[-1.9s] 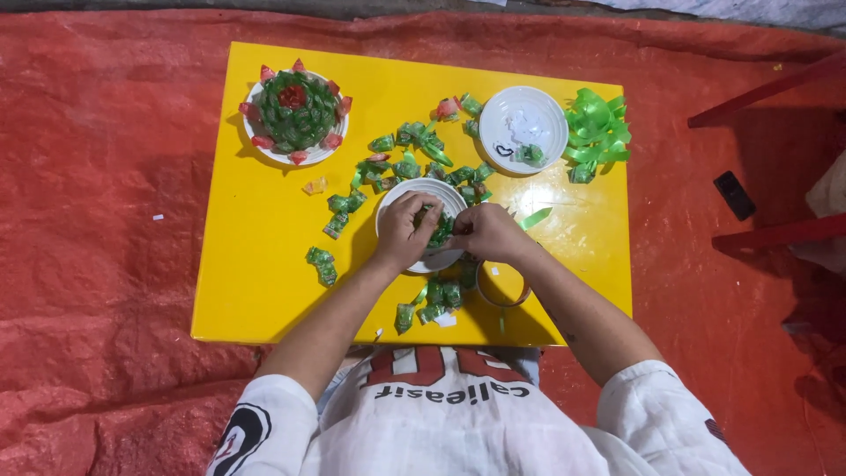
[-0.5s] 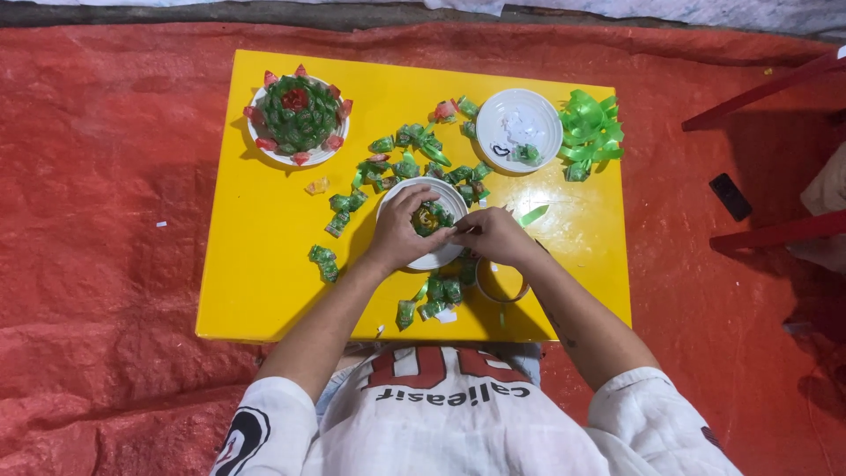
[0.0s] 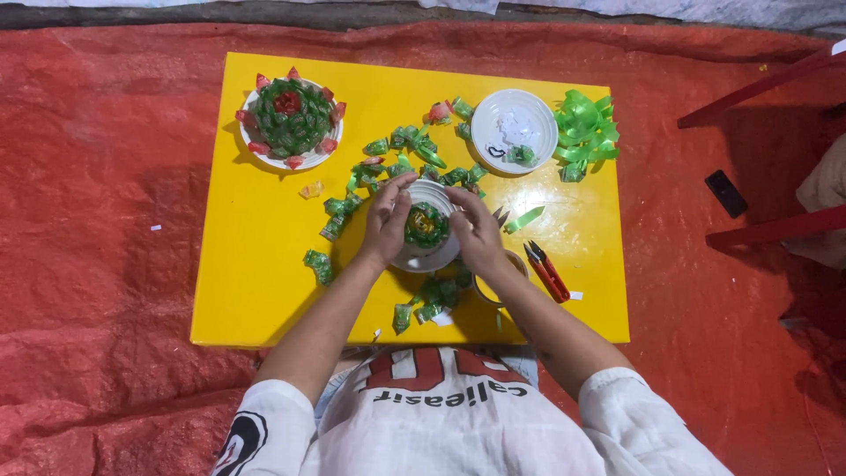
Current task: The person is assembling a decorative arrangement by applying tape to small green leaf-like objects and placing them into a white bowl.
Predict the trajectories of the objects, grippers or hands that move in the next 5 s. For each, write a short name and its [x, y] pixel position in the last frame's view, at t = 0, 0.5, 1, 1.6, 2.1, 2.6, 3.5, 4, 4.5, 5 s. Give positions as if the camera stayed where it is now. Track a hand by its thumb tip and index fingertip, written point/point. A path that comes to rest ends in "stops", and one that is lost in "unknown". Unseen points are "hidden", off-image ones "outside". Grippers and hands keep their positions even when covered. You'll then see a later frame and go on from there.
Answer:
left hand: [408, 190]/[417, 174] [416, 209]/[418, 174] [416, 197]/[431, 181] [416, 204]/[421, 181] [389, 206]/[401, 166] [427, 262]/[433, 209] [438, 249]/[440, 214] [437, 245]/[432, 204] [436, 251]/[418, 194] [436, 248]/[417, 190]
right hand: [453, 211]/[445, 189] [430, 211]/[407, 199] [429, 189]/[418, 211] [435, 200]/[414, 209] [464, 206]/[438, 163] [462, 212]/[450, 166] [490, 200]/[464, 167] [447, 247]/[449, 235] [447, 235]/[448, 231] [453, 236]/[451, 233]

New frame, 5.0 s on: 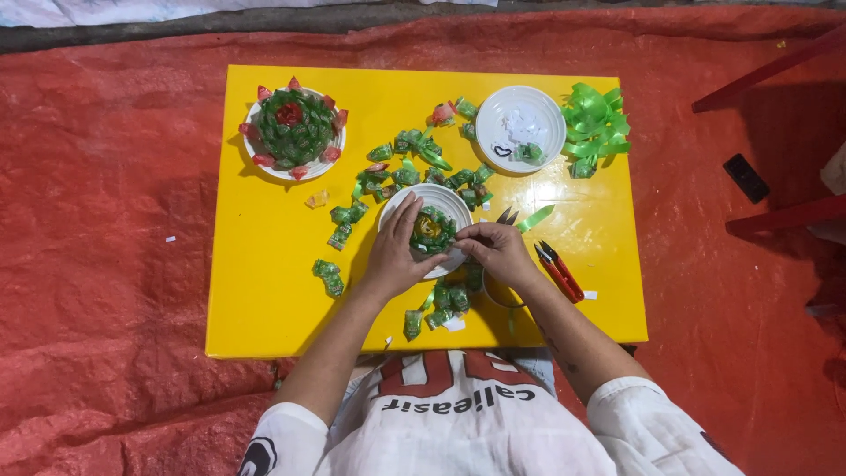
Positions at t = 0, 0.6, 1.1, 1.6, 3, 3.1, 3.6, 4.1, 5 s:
folded green ribbon leaf piece: [451, 296] [451, 296] [451, 296] [451, 287] [453, 290] [454, 289] [443, 291] [397, 289] [403, 293]
left hand: [444, 256]/[421, 198] [446, 261]/[417, 196] [334, 251]/[335, 237] [370, 279]/[359, 271] [458, 306]/[458, 273] [455, 305]/[456, 273] [445, 307]/[450, 280] [391, 307]/[397, 274] [437, 253]/[430, 200]
right hand: [461, 243]/[458, 240] [465, 243]/[465, 237] [480, 250]/[481, 247] [464, 306]/[464, 263] [477, 289]/[468, 277] [478, 286]/[469, 274] [464, 295]/[453, 285] [456, 259]/[459, 247] [460, 245]/[461, 240]

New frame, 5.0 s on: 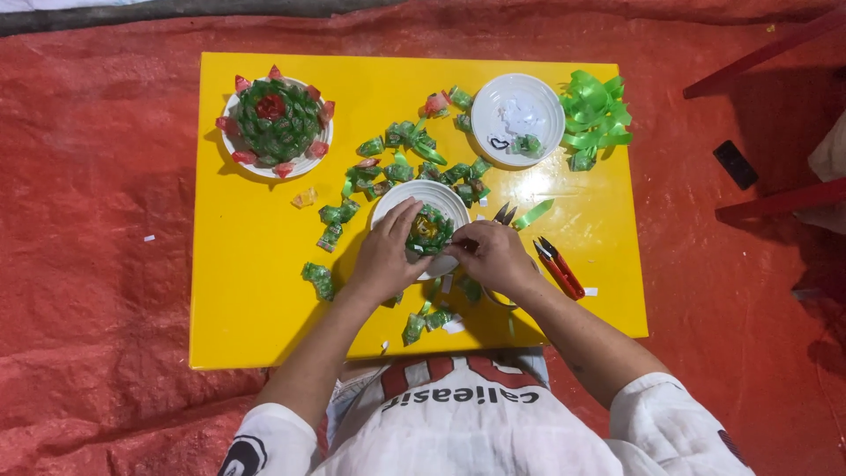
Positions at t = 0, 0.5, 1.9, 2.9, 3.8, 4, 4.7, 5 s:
folded green ribbon leaf piece: [393, 299] [393, 299] [393, 299] [393, 299] [392, 282] [398, 284] [408, 306] [408, 310]
left hand: [429, 257]/[421, 203] [422, 262]/[418, 201] [433, 251]/[423, 197] [423, 268]/[418, 202] [393, 303]/[381, 274] [404, 297]/[396, 274] [390, 331]/[392, 304] [409, 320]/[407, 304]
right hand: [452, 250]/[453, 244] [460, 259]/[458, 251] [467, 259]/[467, 248] [444, 258]/[469, 195] [477, 261]/[490, 224] [454, 283]/[460, 255] [423, 319]/[416, 283] [420, 319]/[417, 298]

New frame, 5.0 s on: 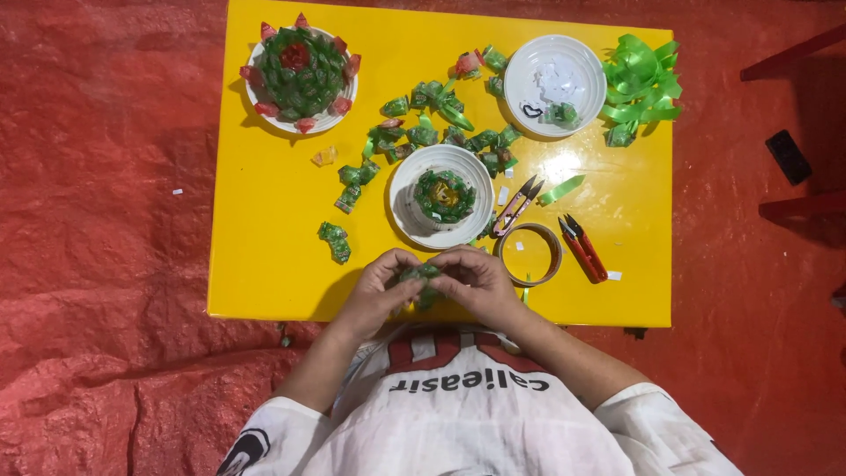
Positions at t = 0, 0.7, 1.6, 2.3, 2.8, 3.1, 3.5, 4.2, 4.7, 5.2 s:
folded green ribbon leaf piece: [419, 276] [420, 287] [389, 261] [392, 245] stops
folded green ribbon leaf piece: hidden hidden [452, 259] [446, 273] [451, 267] [454, 267] [486, 217] [467, 170] [461, 185] [467, 178]
left hand: [420, 286]/[419, 270] [408, 286]/[405, 280] [394, 269]/[397, 249] [432, 271]/[438, 281] [447, 270]/[445, 279] [443, 268]/[446, 280] [444, 250]/[425, 214] [478, 227]/[440, 165] [468, 214]/[455, 170] [470, 206]/[459, 178]
right hand: [431, 285]/[430, 264] [436, 281]/[432, 268] [461, 271]/[460, 248] [454, 283]/[453, 260] [456, 282]/[458, 259] [461, 280]/[458, 260] [497, 219]/[497, 202] [475, 165]/[473, 153] [473, 176]/[468, 163] [471, 183]/[466, 166]

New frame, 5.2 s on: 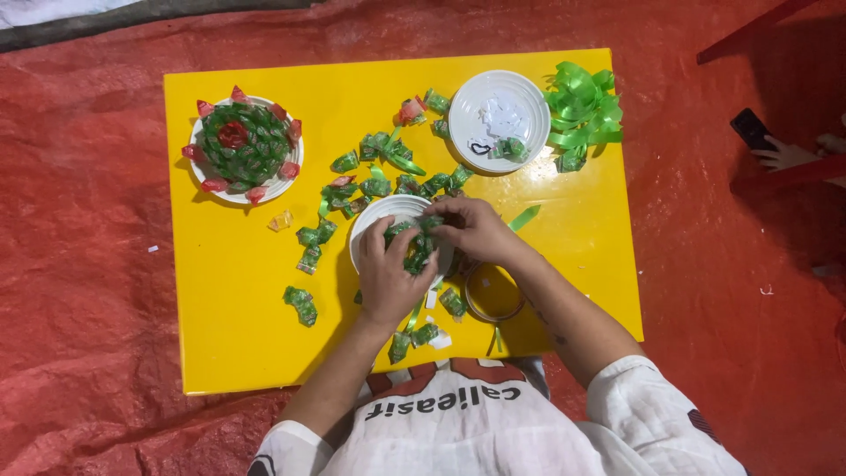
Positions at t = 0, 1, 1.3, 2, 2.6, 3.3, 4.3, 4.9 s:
white bowl with green leaf rosette: [403, 245] [406, 251] [412, 251] [421, 248] [422, 251] [421, 253] [421, 255] [425, 258]
folded green ribbon leaf piece: [430, 222] [433, 244] [441, 259] [443, 287] [450, 258] [440, 261] [438, 265] hidden
left hand: [433, 255]/[417, 232] [441, 272]/[398, 226] [439, 278]/[416, 227] [428, 278]/[422, 230] [429, 281]/[428, 226] [430, 283]/[431, 230] [431, 284]/[430, 235] [439, 301]/[430, 228]
right hand: [431, 233]/[425, 215] [438, 244]/[441, 234] [451, 260]/[454, 249] [456, 292]/[454, 275] [457, 269]/[452, 245] [455, 272]/[445, 253] [453, 271]/[446, 266] [445, 278]/[450, 274]

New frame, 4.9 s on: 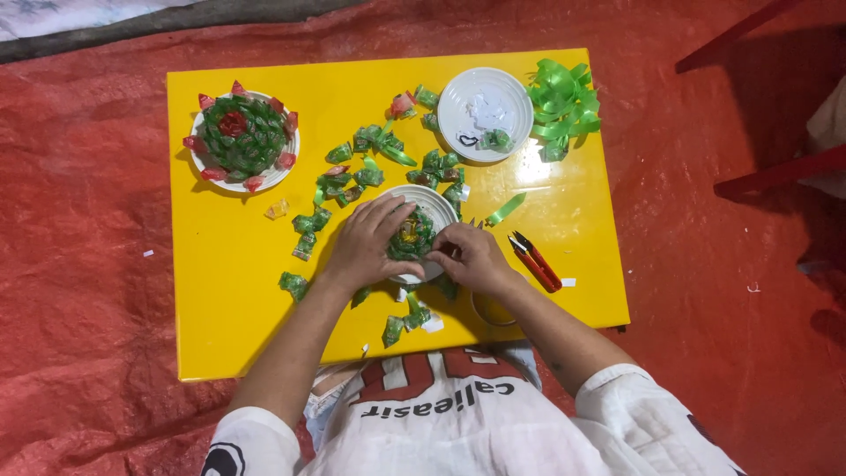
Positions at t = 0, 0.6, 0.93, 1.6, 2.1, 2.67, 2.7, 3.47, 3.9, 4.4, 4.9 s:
left hand: [427, 275]/[416, 203] [376, 254]/[369, 178] [360, 234]/[376, 173] [336, 227]/[371, 170] [338, 228]/[371, 173] [383, 247]/[381, 233] [389, 254]/[388, 247] [406, 265]/[401, 255] [409, 266]/[402, 258] [408, 265]/[408, 264] [413, 269]/[407, 267]
right hand: [432, 253]/[437, 249] [439, 250]/[450, 246] [402, 281]/[428, 204] [385, 252]/[381, 224] [392, 250]/[384, 226] [398, 256]/[390, 207] [396, 256]/[389, 207] [427, 248]/[397, 197] [420, 238]/[397, 200] [426, 236]/[402, 196] [451, 238]/[430, 193]

